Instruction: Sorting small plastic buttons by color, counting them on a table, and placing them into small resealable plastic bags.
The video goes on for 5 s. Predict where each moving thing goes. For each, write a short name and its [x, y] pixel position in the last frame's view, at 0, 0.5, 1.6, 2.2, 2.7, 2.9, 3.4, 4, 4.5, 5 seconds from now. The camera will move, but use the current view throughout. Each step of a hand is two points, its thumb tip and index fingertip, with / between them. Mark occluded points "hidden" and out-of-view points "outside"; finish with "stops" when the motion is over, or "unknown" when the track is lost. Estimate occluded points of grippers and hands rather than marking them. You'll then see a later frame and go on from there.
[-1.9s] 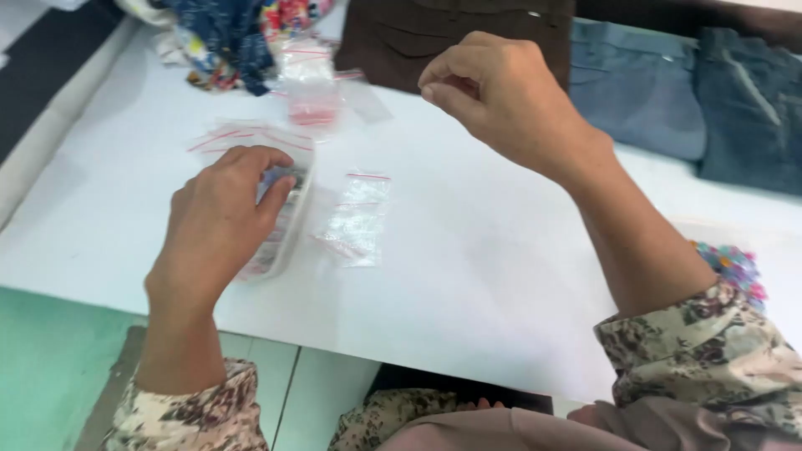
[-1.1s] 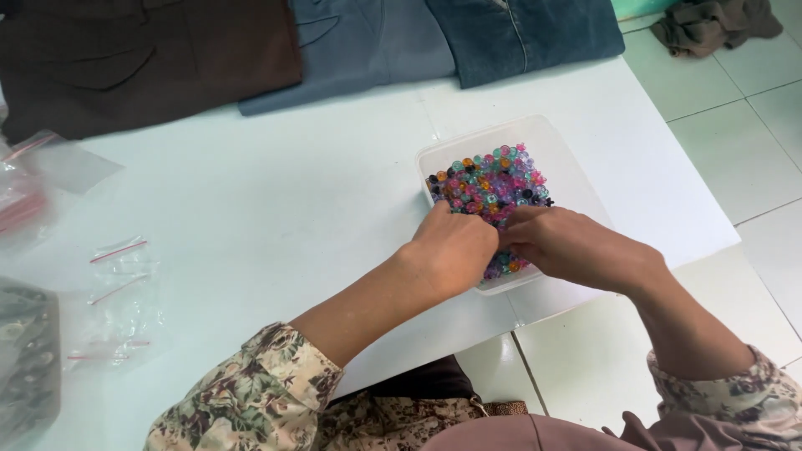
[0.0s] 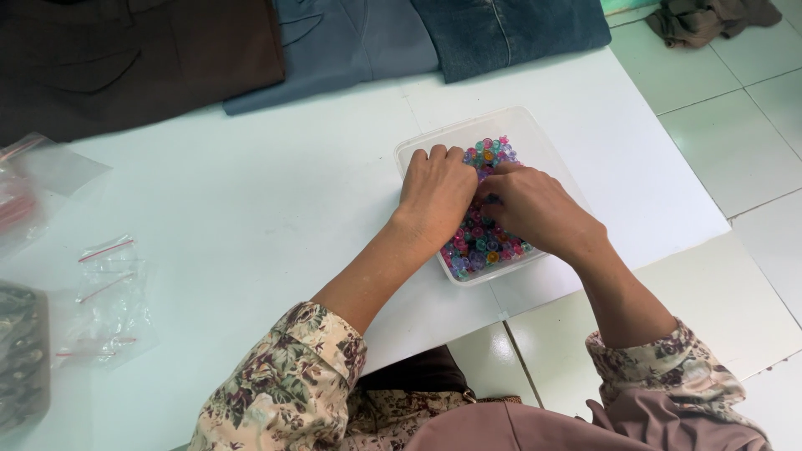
pink plastic button: hidden hidden hidden hidden [337, 217] [302, 259] stops
pink plastic button: hidden hidden hidden hidden [433, 192] [340, 279] [312, 254] stops
left hand: [451, 189]/[455, 186] [440, 196]/[438, 190] [338, 208]/[338, 192] [428, 174]/[435, 188] [337, 236]/[328, 225] [297, 274]/[287, 268] [296, 272]/[283, 265] [432, 230]/[435, 226] [439, 227]/[445, 250] [460, 211]/[450, 201]
right hand: [489, 211]/[480, 199] [477, 193]/[478, 186] [394, 206]/[385, 195] [462, 199]/[459, 190] [438, 211]/[433, 197] [343, 303]/[332, 291] [312, 267]/[309, 251] [466, 225]/[457, 215] [477, 234]/[467, 229] [464, 221]/[460, 214]

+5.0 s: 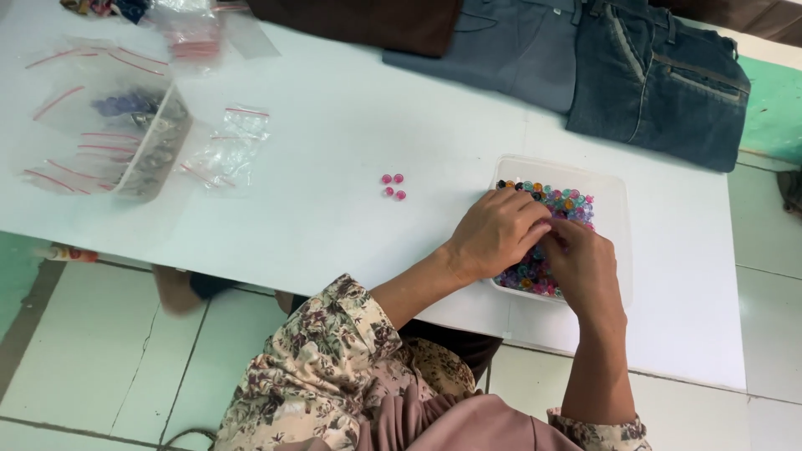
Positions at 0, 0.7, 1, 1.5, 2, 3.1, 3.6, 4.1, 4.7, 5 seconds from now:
left hand: [549, 226]/[544, 214] [387, 216]/[379, 208] [384, 220]/[378, 204] [514, 253]/[515, 247] [517, 248]/[512, 258] [387, 167]/[386, 161] [428, 153]/[425, 149] [512, 200]/[510, 210] [519, 192]/[518, 202] [527, 192]/[531, 195]
right hand: [543, 238]/[542, 232] [401, 218]/[401, 204] [399, 217]/[397, 196] [540, 261]/[543, 251] [527, 262]/[538, 259] [401, 169]/[405, 164] [441, 183]/[443, 169] [558, 226]/[552, 212] [549, 231]/[549, 218] [549, 231]/[549, 222]

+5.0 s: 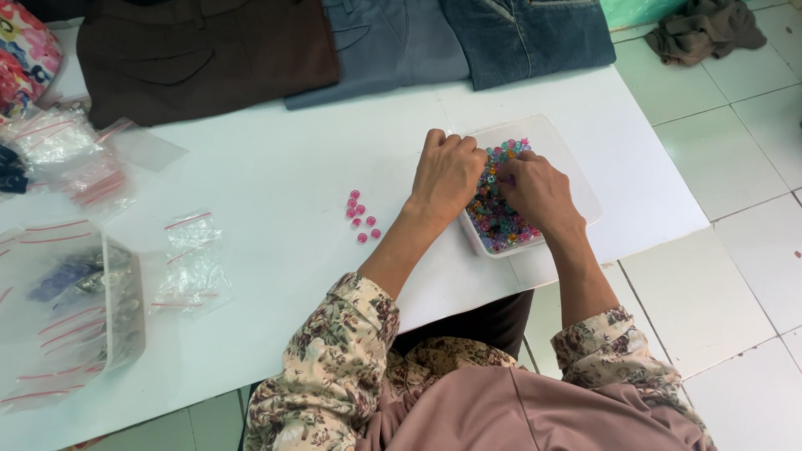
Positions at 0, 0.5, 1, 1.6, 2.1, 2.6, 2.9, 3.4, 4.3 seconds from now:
small clear zip bag with red strip: [192, 282] [192, 282] [192, 282] [192, 282] [192, 282] [192, 282] [192, 282] [192, 282] [182, 299]
pink plastic button: hidden [355, 221] [373, 259] stops
left hand: [471, 165]/[475, 166] [356, 222]/[359, 218] [365, 261]/[362, 258] [356, 258]/[356, 255] [356, 259]/[356, 256] [354, 259]/[355, 256] [345, 259]/[350, 253] [198, 325]/[192, 314] [196, 350]/[199, 344]
right hand: [505, 187]/[500, 179] [500, 169]/[498, 161] [387, 256]/[382, 250] [387, 256]/[379, 247] [388, 256]/[379, 247] [389, 256]/[381, 247] [388, 247]/[380, 242] [218, 304]/[211, 295] [181, 322]/[184, 302]

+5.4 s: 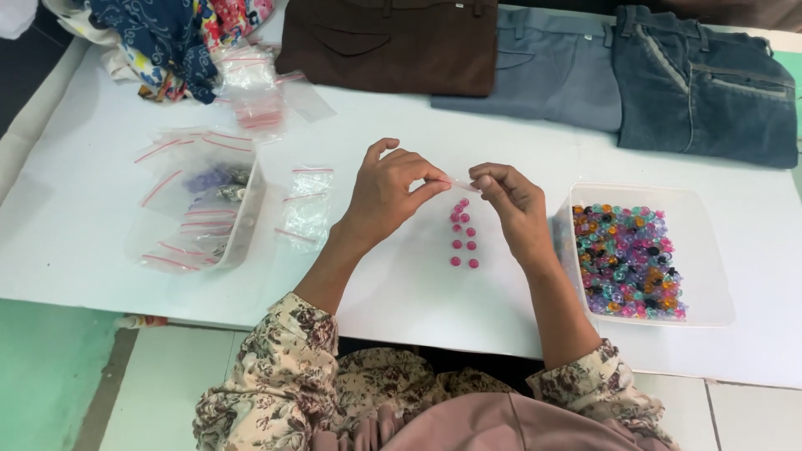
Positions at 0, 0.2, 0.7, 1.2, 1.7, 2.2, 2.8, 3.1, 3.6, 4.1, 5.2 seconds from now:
small clear zip bag with red strip: [454, 184] [439, 164] [445, 186] [445, 192] [441, 191] [444, 191] [436, 197] [437, 205] [424, 194] [424, 193] [430, 203]
left hand: [449, 183]/[444, 182] [440, 172]/[433, 169] [441, 193]/[438, 196] [442, 192]/[436, 195] [438, 192]/[426, 201] [441, 195]/[431, 203] [451, 220]/[450, 174] [455, 226]/[454, 184] [445, 216]/[438, 176] [441, 212]/[436, 177] [451, 226]/[446, 187]
right hand: [482, 175]/[472, 179] [496, 172]/[490, 167] [453, 199]/[452, 186] [463, 195]/[459, 186] [452, 201]/[459, 193] [447, 211]/[452, 199] [447, 214]/[443, 205] [442, 218]/[438, 200] [472, 197]/[461, 181] [467, 208]/[454, 202] [457, 203]/[450, 188]

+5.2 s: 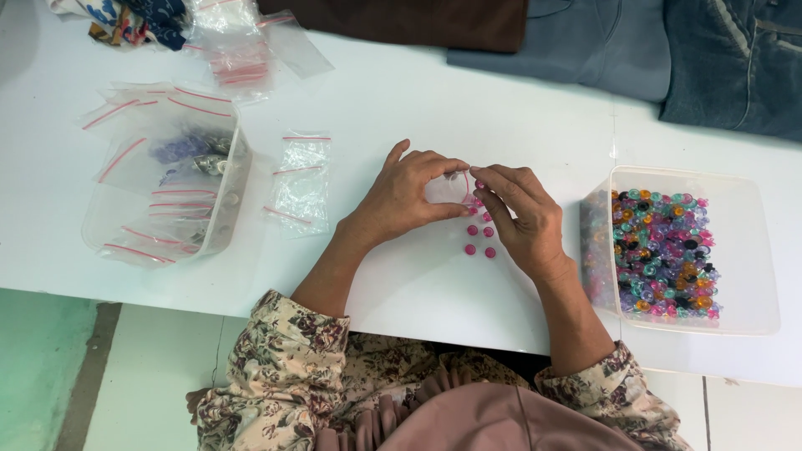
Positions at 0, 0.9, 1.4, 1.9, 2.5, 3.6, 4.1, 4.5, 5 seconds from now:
small clear zip bag with red strip: [446, 187] [441, 181] [442, 185] [432, 173] [436, 181] [409, 156] [438, 186] [444, 195] [433, 179]
pink plastic button: [472, 212] [472, 212] [472, 212] [472, 212] [476, 191] hidden hidden hidden hidden
pink plastic button: [472, 231] [472, 231] [472, 231] [472, 231] [472, 231] [472, 231] [483, 195] [447, 193] hidden
left hand: [470, 215]/[466, 168] [463, 209]/[460, 162] [466, 212]/[461, 164] [455, 200]/[450, 153] [458, 206]/[455, 159] [432, 184]/[426, 135] [459, 214]/[457, 166] [466, 224]/[464, 176] [454, 206]/[450, 156]
right hand: [479, 190]/[474, 172] [483, 195]/[478, 184] [478, 189]/[474, 174] [486, 204]/[484, 189] [480, 200]/[478, 185] [476, 236]/[470, 215] [483, 203]/[480, 187] [475, 204]/[472, 186] [481, 203]/[483, 188]

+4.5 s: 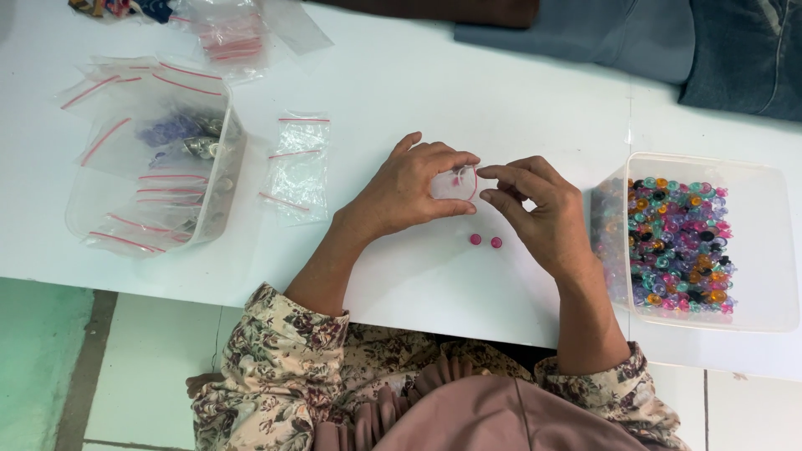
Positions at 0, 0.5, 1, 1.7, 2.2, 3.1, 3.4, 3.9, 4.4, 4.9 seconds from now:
small clear zip bag with red strip: [452, 183] [441, 166] [432, 153] [460, 187] [461, 183] [503, 164] [513, 170] [526, 169] [526, 165] [532, 164]
pink plastic button: [475, 238] [475, 238] [471, 241] [472, 187] hidden hidden hidden hidden hidden hidden
left hand: [475, 214]/[474, 163] [463, 195]/[460, 141] [457, 183]/[450, 129] [482, 222]/[482, 166] [484, 216]/[479, 162] [487, 177]/[481, 170] [496, 187]/[493, 178] [491, 199]/[490, 186] [491, 197]/[486, 190] [498, 206]/[490, 197]
right hand: [485, 193]/[483, 174] [492, 192]/[495, 176] [472, 256]/[465, 239] [490, 205]/[491, 186] [510, 185]/[509, 169] [489, 179]/[495, 181] [493, 180]/[491, 189] [500, 176]/[496, 185] [500, 179]/[501, 185] [503, 182]/[510, 178]

